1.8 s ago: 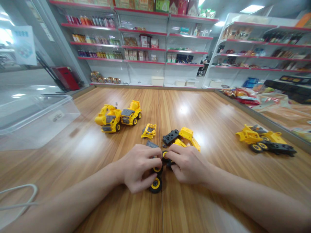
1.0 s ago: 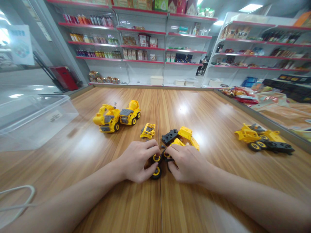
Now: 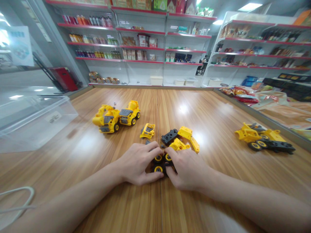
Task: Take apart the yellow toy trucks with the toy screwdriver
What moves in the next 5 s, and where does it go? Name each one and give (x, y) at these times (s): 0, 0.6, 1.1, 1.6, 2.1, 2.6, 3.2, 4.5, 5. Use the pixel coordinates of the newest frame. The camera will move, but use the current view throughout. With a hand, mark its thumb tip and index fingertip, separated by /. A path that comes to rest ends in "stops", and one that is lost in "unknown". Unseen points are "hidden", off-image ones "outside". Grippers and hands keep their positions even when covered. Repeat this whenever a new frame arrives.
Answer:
yellow toy truck cab: (148, 131) (148, 131) (148, 131) (148, 131) (148, 131) (154, 138) (147, 131) (140, 133) (146, 138)
black toy screwdriver: hidden hidden hidden (173, 162) (175, 155) (174, 156) (173, 147) (167, 145) (167, 145)
gray plastic toy panel: (148, 142) (148, 142) (148, 142) (148, 142) (151, 150) (151, 158) (149, 156) stops
left hand: (162, 176)/(163, 157) (160, 168)/(160, 157) (160, 169)/(164, 155) (161, 172)/(167, 155) (149, 140)/(149, 128) (154, 146)/(154, 140) (144, 135)/(147, 132) (135, 125)/(146, 126) (141, 136)/(154, 134)
right hand: (170, 166)/(168, 158) (173, 164)/(170, 157) (173, 163)/(171, 157) (173, 162)/(170, 156) (175, 156)/(170, 151) (173, 156)/(170, 154) (174, 151)/(171, 150) (168, 151)/(165, 143) (171, 151)/(164, 143)

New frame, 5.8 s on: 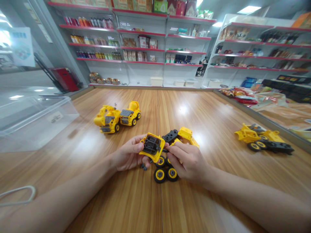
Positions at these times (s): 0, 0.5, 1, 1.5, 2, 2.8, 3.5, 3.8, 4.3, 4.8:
yellow toy truck cab: (152, 146) (152, 149) (154, 152) (158, 149) stops
black toy screwdriver: (166, 151) (167, 153) (169, 155) hidden hidden hidden (179, 151) stops
left hand: (145, 146)/(158, 142) (144, 151)/(156, 146) (146, 155)/(161, 149) (148, 151)/(158, 148) (150, 151)/(159, 150) (151, 152)/(159, 150) (151, 151)/(161, 148) stops
right hand: (170, 155)/(165, 152) (171, 157)/(166, 154) (171, 160)/(168, 161) (172, 155)/(170, 155) (174, 153)/(174, 157) (174, 154)/(173, 156) (174, 153)/(172, 151) (174, 154)/(171, 153) (173, 154)/(172, 154) (173, 154)/(171, 150)

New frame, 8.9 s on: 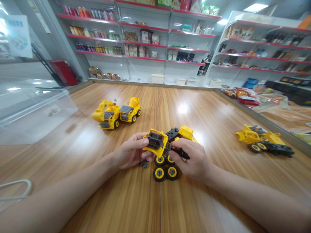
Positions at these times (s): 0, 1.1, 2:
yellow toy truck cab: (155, 142) (153, 144) (149, 134)
black toy screwdriver: (179, 151) (177, 153) (172, 148)
left hand: (149, 142)/(158, 144) (146, 142)/(161, 140) (142, 133)/(155, 132)

